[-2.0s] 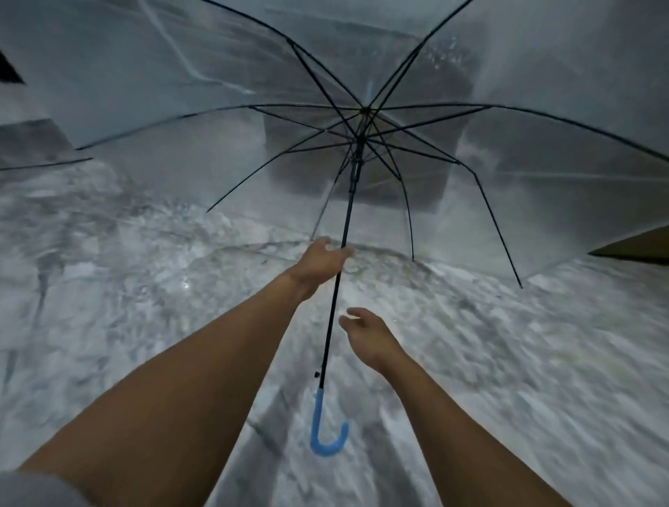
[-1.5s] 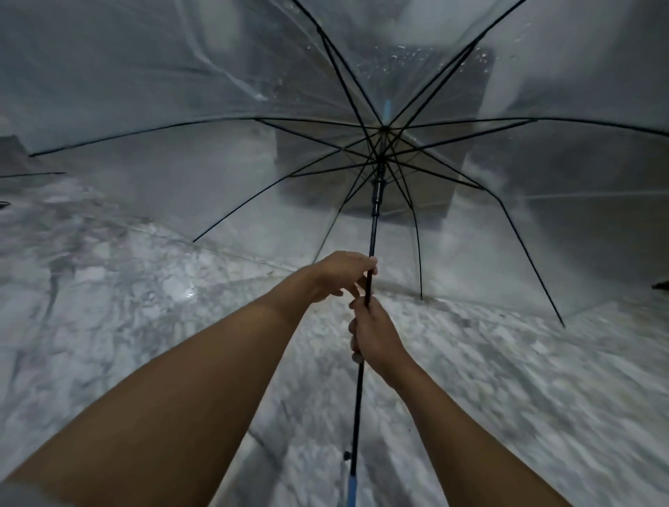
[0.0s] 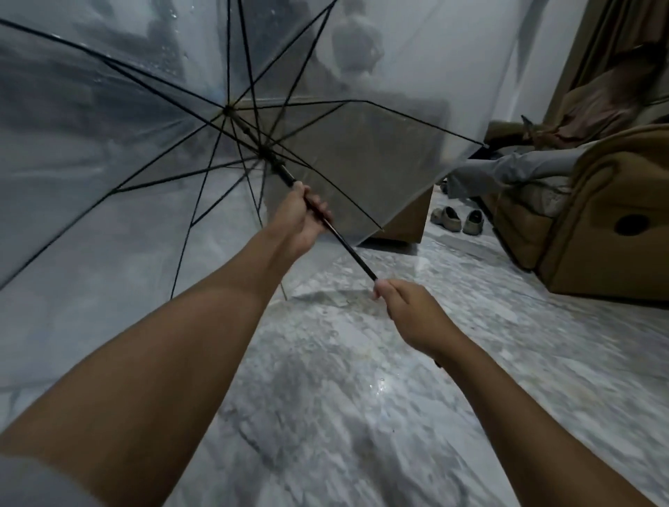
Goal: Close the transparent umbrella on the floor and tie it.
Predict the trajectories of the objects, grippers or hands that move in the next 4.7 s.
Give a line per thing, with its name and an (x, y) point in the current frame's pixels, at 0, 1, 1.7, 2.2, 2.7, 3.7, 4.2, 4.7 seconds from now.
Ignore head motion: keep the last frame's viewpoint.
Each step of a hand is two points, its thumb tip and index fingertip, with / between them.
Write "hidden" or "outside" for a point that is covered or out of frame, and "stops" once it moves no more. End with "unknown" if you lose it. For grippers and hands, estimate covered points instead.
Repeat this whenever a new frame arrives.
transparent umbrella with blue handle: (272, 159) (296, 155) (362, 168) (347, 189) (339, 191) (347, 201) (344, 215) (376, 223)
left hand: (306, 189)/(314, 195) (336, 200)/(342, 207) (389, 231)/(395, 235) (362, 216)/(372, 238) (355, 233)/(358, 229) (372, 236)/(382, 256) (377, 260)/(384, 265) (406, 352)/(399, 331)
right hand: (379, 274)/(371, 299) (376, 284)/(383, 300) (397, 260)/(395, 271) (381, 282)/(377, 290) (379, 282)/(375, 296) (387, 273)/(380, 290) (386, 277)/(381, 290) (433, 279)/(432, 291)

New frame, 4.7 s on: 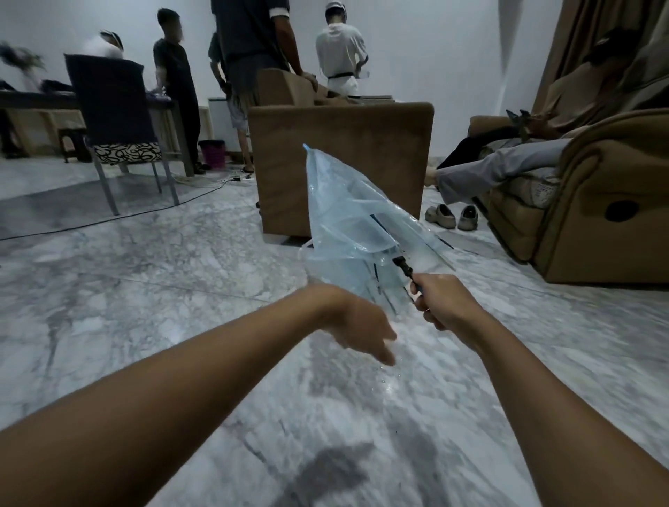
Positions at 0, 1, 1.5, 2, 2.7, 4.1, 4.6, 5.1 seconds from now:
transparent umbrella with blue handle: (361, 230) outside hidden hidden hidden hidden hidden hidden
left hand: (394, 354)/(389, 334) outside unknown

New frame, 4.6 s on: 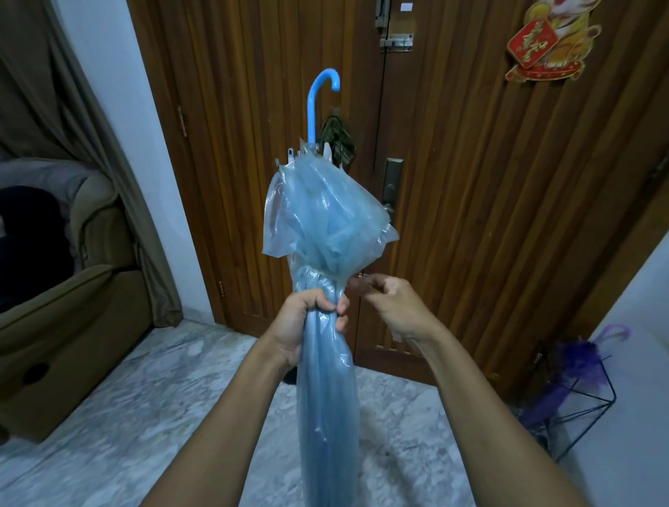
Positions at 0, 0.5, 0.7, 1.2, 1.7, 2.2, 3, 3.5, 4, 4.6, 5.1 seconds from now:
transparent umbrella with blue handle: (324, 308) (340, 306) (341, 306) (341, 319) (346, 323) (331, 309) (327, 320) (329, 320) (326, 309) (336, 304) (352, 301)
left hand: (338, 311)/(340, 313) (356, 275)/(363, 285) (353, 281)/(333, 266) (340, 281)/(323, 274) (363, 299)/(343, 279) (335, 289)/(322, 262) (349, 310)/(343, 287) (336, 311)/(339, 287) (333, 297)/(336, 282) (346, 300)/(345, 273) (362, 302)/(363, 273)
right hand: (349, 280)/(347, 284) (353, 270)/(350, 268) (354, 264)/(357, 276) (349, 270)/(350, 284) (350, 263)/(348, 279) (347, 272)/(349, 281) (339, 280)/(340, 287) (341, 284)/(341, 285) (341, 265)/(342, 273) (360, 277)/(355, 282) (366, 271)/(367, 277)

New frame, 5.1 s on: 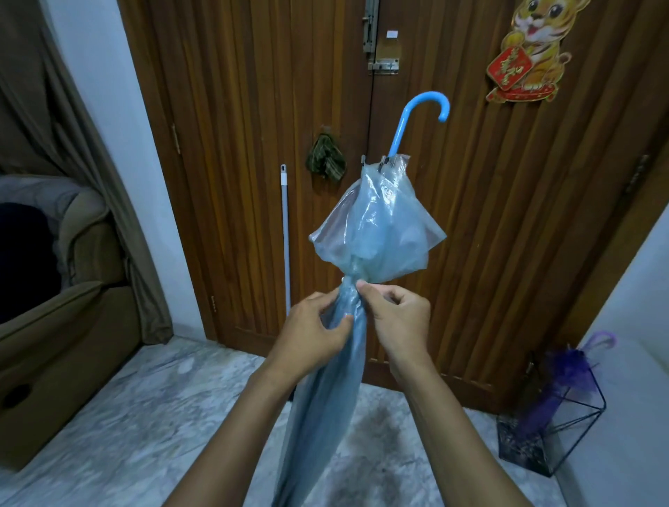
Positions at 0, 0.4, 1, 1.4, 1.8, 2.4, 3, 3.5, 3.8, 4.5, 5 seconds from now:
transparent umbrella with blue handle: (345, 312) (336, 305) (352, 321) (334, 315) (337, 321) (352, 320) (355, 316) (355, 317) (358, 315) (371, 298) (434, 314)
left hand: (355, 312)/(356, 285) (349, 318)/(347, 289) (358, 319)/(350, 299) (351, 320)/(339, 304) (342, 321)/(346, 305) (356, 307)/(349, 292) (364, 305)/(349, 284) (362, 308)/(353, 292) (368, 308)/(360, 290) (385, 319)/(376, 283) (441, 335)/(434, 309)
right hand: (359, 283)/(359, 288) (358, 292)/(356, 291) (359, 286)/(370, 301) (351, 288)/(348, 290) (354, 288)/(351, 287) (366, 281)/(364, 280) (370, 277)/(363, 279) (366, 277)/(349, 290) (369, 278)/(353, 287) (350, 261)/(390, 249) (461, 268)/(460, 272)

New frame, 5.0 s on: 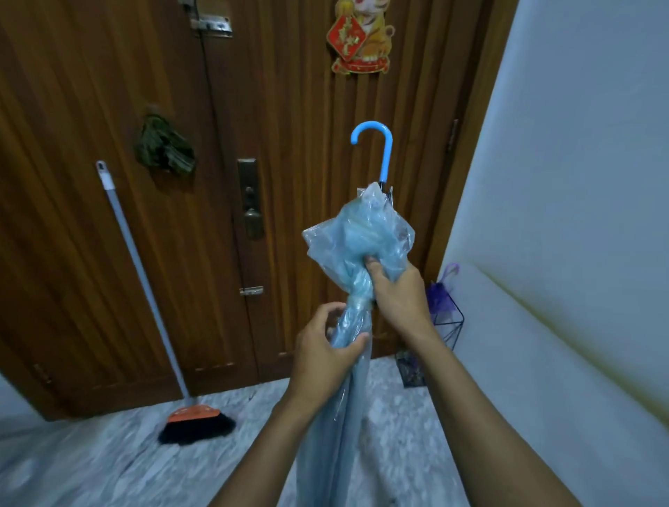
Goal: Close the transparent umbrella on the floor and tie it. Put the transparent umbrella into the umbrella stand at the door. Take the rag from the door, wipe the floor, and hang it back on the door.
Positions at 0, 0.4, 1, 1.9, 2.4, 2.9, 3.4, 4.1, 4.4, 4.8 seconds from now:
transparent umbrella with blue handle: (355, 314) (403, 304) (441, 279) (463, 264) (442, 316) (434, 340) (430, 354) (431, 329) stops
left hand: (369, 334)/(353, 308) (427, 305)/(416, 294) (469, 267)/(460, 251) (467, 216)/(463, 212) (457, 263)/(453, 254) (447, 290)/(444, 283) (444, 305)/(439, 300) (427, 274)/(426, 276) (417, 249)/(417, 248) (403, 215)/(401, 216)
right hand: (368, 257)/(367, 260) (433, 251)/(431, 241) (462, 223)/(481, 217) (467, 237)/(475, 220) (452, 281)/(456, 274) (451, 303)/(451, 295) (446, 311)/(450, 308) (450, 272)/(452, 277) (445, 245)/(450, 248) (422, 208)/(420, 208)

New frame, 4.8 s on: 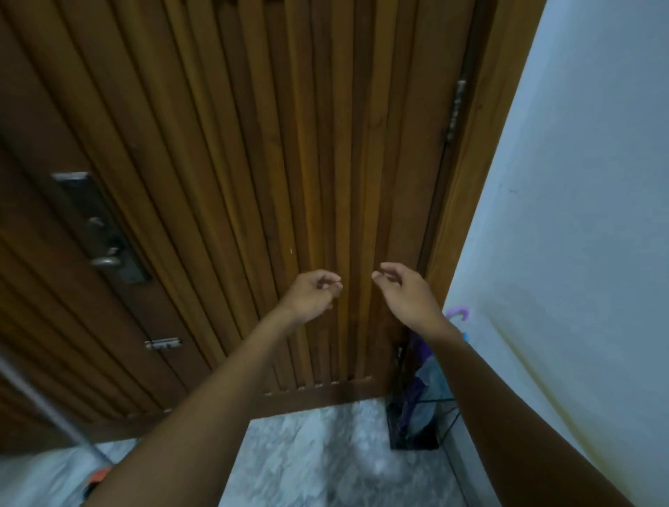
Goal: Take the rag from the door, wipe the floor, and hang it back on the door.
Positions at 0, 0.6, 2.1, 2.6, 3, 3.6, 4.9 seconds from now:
green striped rag: hidden outside outside outside outside (75, 424) (448, 455)
left hand: (341, 280)/(343, 278) (34, 244)/(51, 245) outside outside outside (148, 355)/(152, 348) (444, 429)/(442, 426)
right hand: (375, 271)/(379, 262) (104, 233)/(117, 225) outside outside outside (210, 355)/(210, 359) (452, 445)/(452, 418)

